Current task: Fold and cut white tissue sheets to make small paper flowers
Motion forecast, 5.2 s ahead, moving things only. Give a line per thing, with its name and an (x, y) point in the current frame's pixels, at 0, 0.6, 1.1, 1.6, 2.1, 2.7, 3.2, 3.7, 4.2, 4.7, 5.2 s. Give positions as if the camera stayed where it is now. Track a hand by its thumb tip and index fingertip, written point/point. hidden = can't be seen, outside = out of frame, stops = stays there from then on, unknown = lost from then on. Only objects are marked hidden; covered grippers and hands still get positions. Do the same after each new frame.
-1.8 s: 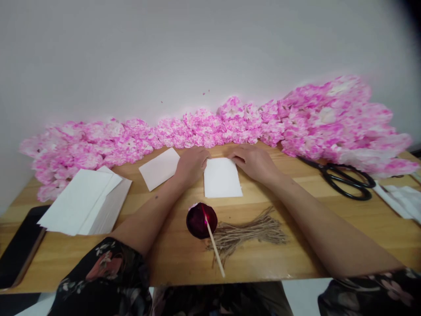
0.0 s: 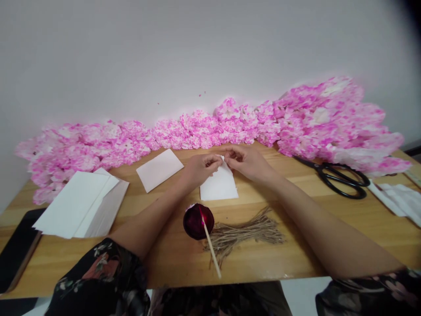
layered white tissue sheets: (219, 180) (219, 180) (218, 180) (219, 180) (218, 179) (220, 178) (217, 171) stops
single white tissue sheet: (218, 177) (218, 177) (217, 177) (218, 178) (217, 174) (216, 162) (166, 164) (154, 171) stops
left hand: (222, 163)/(222, 166) (218, 163)/(217, 166) (217, 163)/(217, 165) (217, 163)/(217, 166) (211, 158)/(211, 154) (201, 149)/(200, 151) (149, 143)/(150, 148) (195, 160)/(198, 143) (202, 158)/(200, 161) stops
right hand: (227, 159)/(218, 153) (226, 157)/(217, 149) (228, 152)/(219, 150) (228, 160)/(225, 159) (229, 161)/(222, 167) (231, 158)/(222, 144) (231, 158)/(220, 148) (227, 160)/(219, 147) (227, 155)/(227, 149) (226, 154)/(231, 154) (228, 153)/(232, 152)

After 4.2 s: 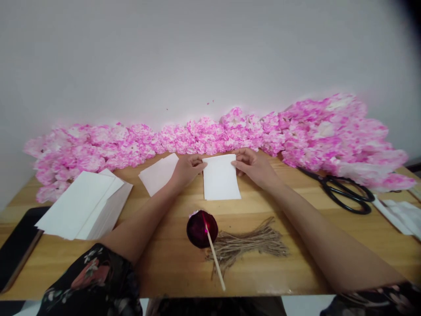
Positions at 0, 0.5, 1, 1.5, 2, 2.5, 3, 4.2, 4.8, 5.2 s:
left hand: (207, 165)/(205, 167) (207, 165)/(204, 167) (208, 165)/(205, 165) (207, 163)/(205, 165) (202, 166)/(203, 170) (205, 166)/(206, 167) (205, 164)/(206, 170) (207, 163)/(210, 163) stops
right hand: (232, 163)/(232, 157) (232, 162)/(236, 162) (233, 161)/(237, 160) (232, 163)/(227, 156) (233, 166)/(231, 167) (231, 164)/(227, 164) stops

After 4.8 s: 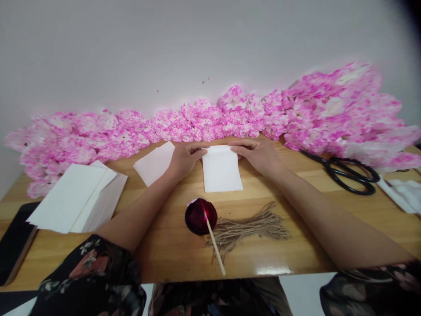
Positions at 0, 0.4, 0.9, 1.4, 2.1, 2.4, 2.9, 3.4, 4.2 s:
left hand: (206, 150)/(210, 147) (206, 151)/(210, 149) (206, 151)/(206, 155) (201, 152)/(202, 156) (210, 152)/(211, 156) (209, 153)/(209, 157) (205, 153)/(204, 158) (203, 154)/(201, 159) (202, 155)/(199, 162)
right hand: (231, 148)/(228, 146) (231, 147)/(227, 148) (231, 148)/(228, 152) (231, 147)/(229, 153) (223, 152)/(219, 152) (226, 150)/(221, 151) (230, 149)/(226, 153) (230, 151)/(225, 156) (229, 152)/(227, 154)

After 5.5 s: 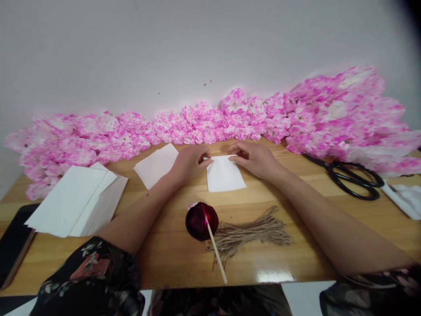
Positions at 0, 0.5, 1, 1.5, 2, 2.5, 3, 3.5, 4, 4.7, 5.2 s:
left hand: (209, 161)/(209, 160) (214, 157)/(216, 152) (215, 159)/(215, 160) (212, 159)/(212, 160) (213, 158)/(214, 159) (213, 159)/(213, 157) (210, 160)/(207, 163) (205, 158)/(206, 164) (205, 157)/(205, 162) (203, 157)/(207, 158) (208, 160)/(212, 155)
right hand: (231, 158)/(228, 154) (233, 158)/(224, 156) (231, 158)/(223, 155) (239, 151)/(229, 143) (235, 155)/(227, 141) (228, 157)/(219, 154) (230, 158)/(223, 155) (228, 160)/(221, 154) (228, 160)/(221, 154) (229, 158)/(222, 154) (229, 155)/(225, 157)

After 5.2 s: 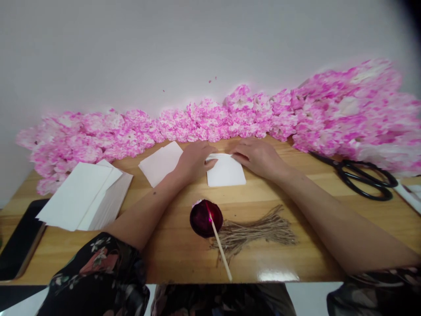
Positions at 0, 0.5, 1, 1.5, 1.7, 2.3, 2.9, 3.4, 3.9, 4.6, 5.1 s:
left hand: (212, 158)/(216, 153) (214, 156)/(215, 157) (209, 156)/(209, 161) (208, 157)/(204, 163) (205, 158)/(204, 163) (203, 159)/(205, 162) (206, 160)/(204, 164) (202, 159)/(203, 164) (206, 158)/(212, 157) (209, 160)/(214, 153) (220, 161)/(220, 153)

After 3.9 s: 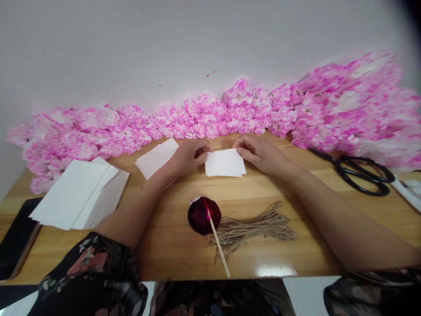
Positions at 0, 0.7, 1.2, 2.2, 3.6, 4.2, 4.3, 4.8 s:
left hand: (204, 155)/(210, 154) (207, 156)/(212, 149) (219, 158)/(219, 149) (214, 159)/(217, 155) (208, 154)/(208, 156) (204, 154)/(202, 160) (204, 154)/(202, 160) (208, 159)/(203, 162)
right hand: (238, 151)/(234, 152) (236, 152)/(229, 151) (236, 153)/(228, 154) (228, 154)/(220, 154) (234, 151)/(228, 151) (234, 154)/(225, 154) (234, 155)/(226, 156) (236, 156)/(228, 159)

